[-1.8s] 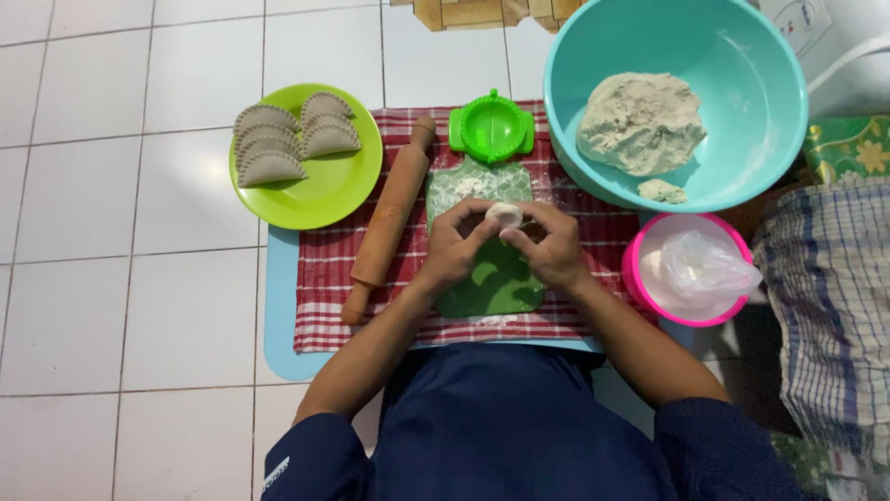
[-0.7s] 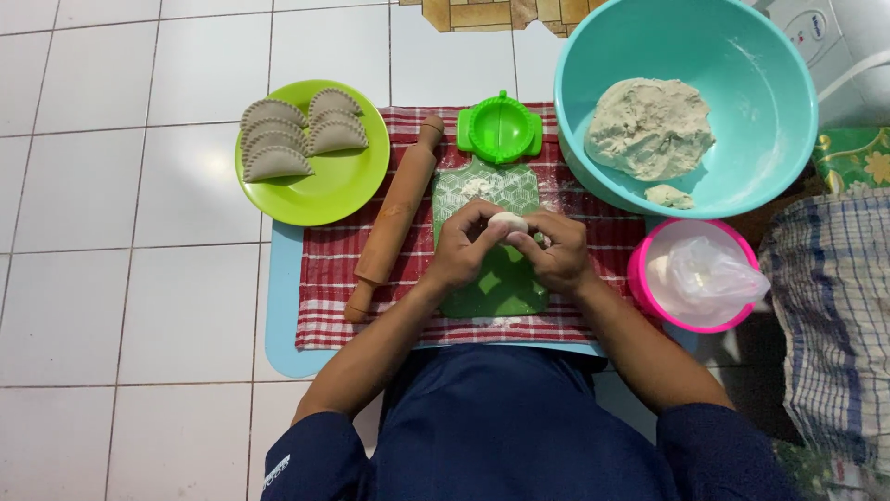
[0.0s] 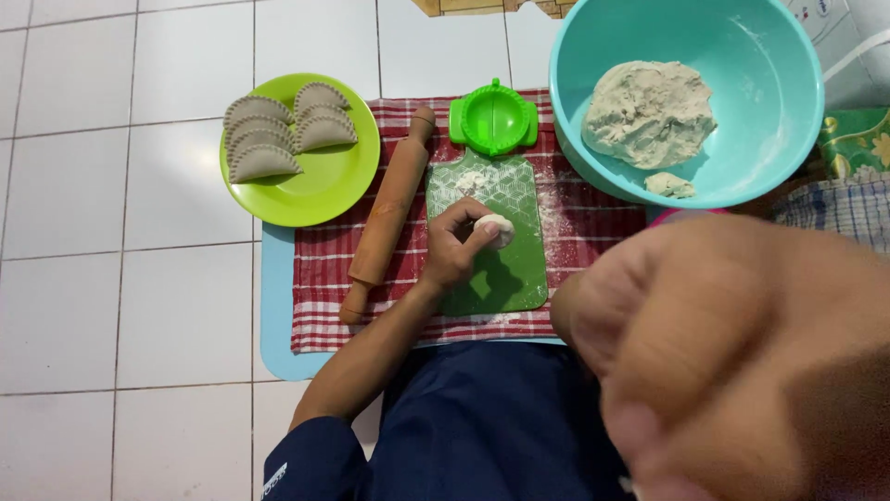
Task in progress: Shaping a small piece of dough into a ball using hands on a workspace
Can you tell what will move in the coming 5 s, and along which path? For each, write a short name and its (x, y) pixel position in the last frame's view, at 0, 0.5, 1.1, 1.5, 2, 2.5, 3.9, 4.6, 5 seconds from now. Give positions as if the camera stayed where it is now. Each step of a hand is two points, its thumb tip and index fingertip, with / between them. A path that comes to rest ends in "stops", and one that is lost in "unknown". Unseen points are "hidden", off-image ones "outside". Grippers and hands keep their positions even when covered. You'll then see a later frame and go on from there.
small piece of white dough: (495, 230) (501, 231) (500, 229) (500, 225) (482, 207) (502, 226) (508, 237) (510, 230) (506, 241)
left hand: (496, 222)/(495, 219) (505, 227)/(502, 225) (504, 225)/(501, 221) (503, 223)/(500, 219) (474, 211)/(478, 192) (498, 224)/(498, 217) (500, 229)/(495, 241) (505, 228)/(498, 233) (501, 227)/(497, 229)
right hand: (572, 326)/(609, 296) (579, 290)/(602, 235) (595, 288)/(607, 208) (614, 351)/(615, 210) (478, 211)/(485, 181) (505, 219)/(506, 221) (511, 242)/(525, 250) (513, 223)/(514, 228) (503, 240)/(512, 249)

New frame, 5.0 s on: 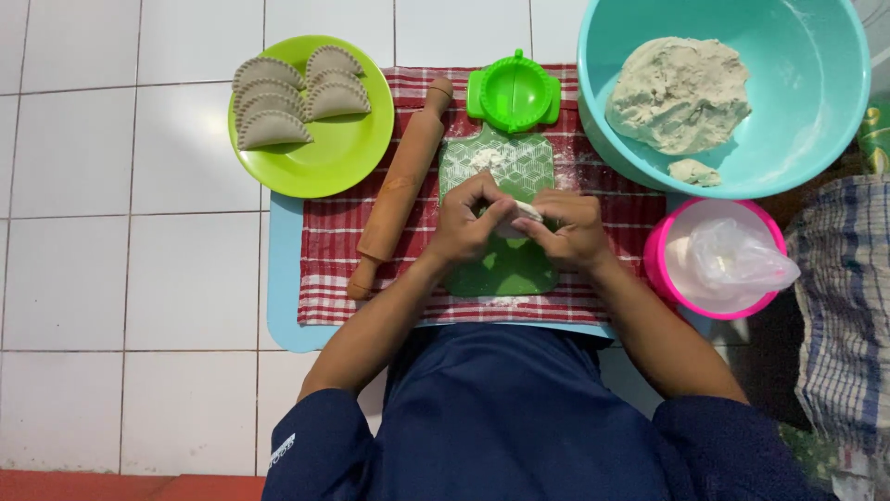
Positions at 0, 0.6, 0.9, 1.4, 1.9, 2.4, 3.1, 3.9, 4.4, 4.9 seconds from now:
left hand: (515, 201)/(510, 203) (515, 199)/(510, 208) (520, 205)/(503, 223) (517, 199)/(506, 214) (522, 205)/(518, 203) (520, 200)/(514, 208) (518, 195)/(513, 190) (512, 193)/(502, 216) (524, 208)/(519, 187) (524, 211)/(515, 207)
right hand: (516, 215)/(525, 225) (519, 210)/(533, 216) (519, 214)/(532, 223) (529, 207)/(541, 230) (519, 212)/(526, 221) (521, 208)/(526, 222) (528, 198)/(533, 206) (530, 202)/(530, 219) (531, 203)/(525, 214) (523, 214)/(525, 217)

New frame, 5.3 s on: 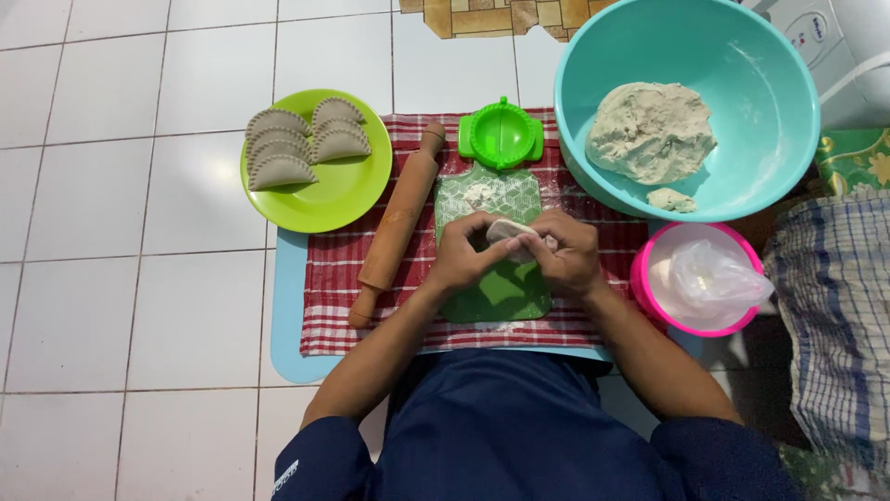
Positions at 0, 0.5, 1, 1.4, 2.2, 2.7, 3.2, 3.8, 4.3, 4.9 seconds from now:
left hand: (518, 243)/(509, 230) (507, 242)/(488, 266) (506, 230)/(488, 262) (498, 221)/(483, 252) (511, 226)/(501, 220) (516, 242)/(511, 220) (501, 226)/(496, 237) (501, 227)/(498, 229) (508, 234)/(498, 238) (512, 239)/(500, 258)
right hand: (521, 232)/(524, 237) (518, 243)/(527, 265) (510, 250)/(525, 263) (512, 235)/(527, 247) (517, 228)/(524, 237) (516, 232)/(518, 241) (520, 232)/(522, 241) (513, 241)/(521, 242) (512, 246)/(520, 265) (511, 248)/(524, 265)

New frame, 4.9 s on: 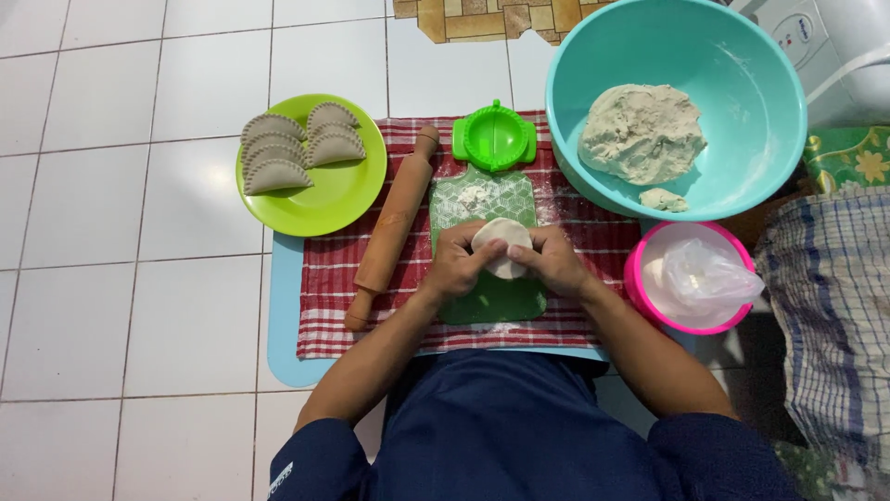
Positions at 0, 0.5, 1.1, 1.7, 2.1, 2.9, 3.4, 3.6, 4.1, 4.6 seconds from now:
small piece of white dough: (503, 248) (509, 254) (501, 245) (506, 242) (501, 235) (504, 213) (495, 214) (503, 224) stops
left hand: (506, 240)/(494, 258) (496, 235)/(479, 267) (482, 228)/(498, 228) (496, 223)/(494, 230) (483, 216)/(485, 226) (510, 227)/(486, 192) (496, 223)/(491, 208) (501, 230)/(497, 214) stops
right hand: (506, 248)/(519, 265) (513, 245)/(522, 276) (503, 246)/(509, 249) (504, 238)/(507, 235) (503, 234)/(509, 235) (513, 222)/(519, 215) (521, 230)/(520, 195) (512, 228)/(517, 202) (522, 220)/(520, 211) (510, 230)/(517, 204)

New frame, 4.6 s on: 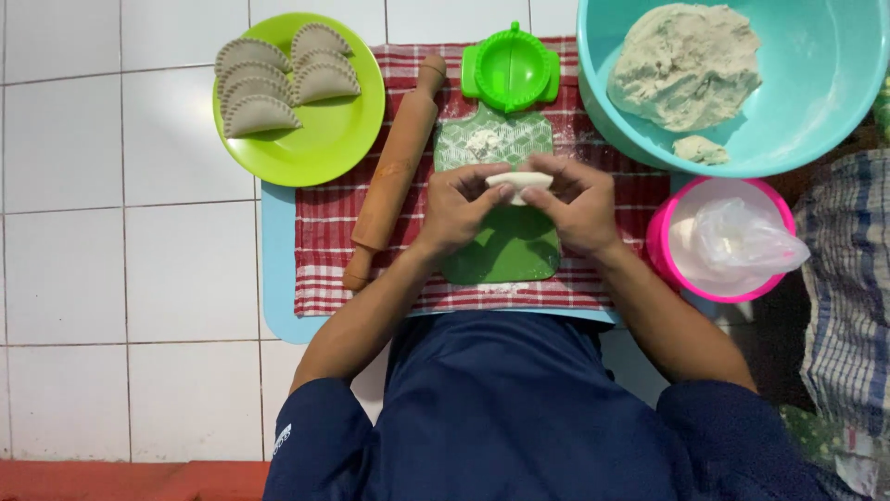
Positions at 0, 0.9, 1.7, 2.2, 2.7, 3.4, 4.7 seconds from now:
small piece of white dough: (519, 184) (506, 181) (515, 213) (516, 216) (504, 213) stops
left hand: (508, 186)/(505, 163) (504, 183)/(503, 153) (521, 200)/(528, 190) (540, 234)/(530, 200) (526, 230)/(516, 207) (530, 233)/(530, 168) (521, 196)/(542, 173)
right hand: (526, 186)/(535, 156) (502, 216)/(529, 152) (507, 227)/(504, 183) (514, 241)/(503, 201) (511, 235)/(500, 202) (508, 227)/(514, 203) (512, 229)/(511, 201)

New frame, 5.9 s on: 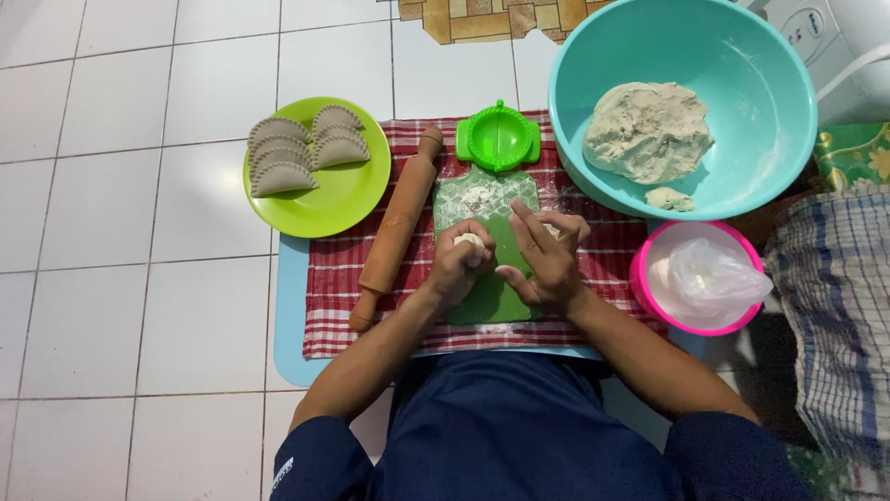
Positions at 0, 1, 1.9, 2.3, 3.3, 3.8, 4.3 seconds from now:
left hand: (485, 249)/(489, 242) (512, 257)/(508, 232) (505, 241)/(515, 224) (501, 247)/(504, 212) (505, 242)/(503, 227) (495, 257)/(492, 235) (502, 257)/(480, 241)
right hand: (496, 270)/(508, 219) (485, 266)/(493, 226) (495, 262)/(497, 233) (487, 278)/(498, 226) (496, 288)/(499, 233) stops

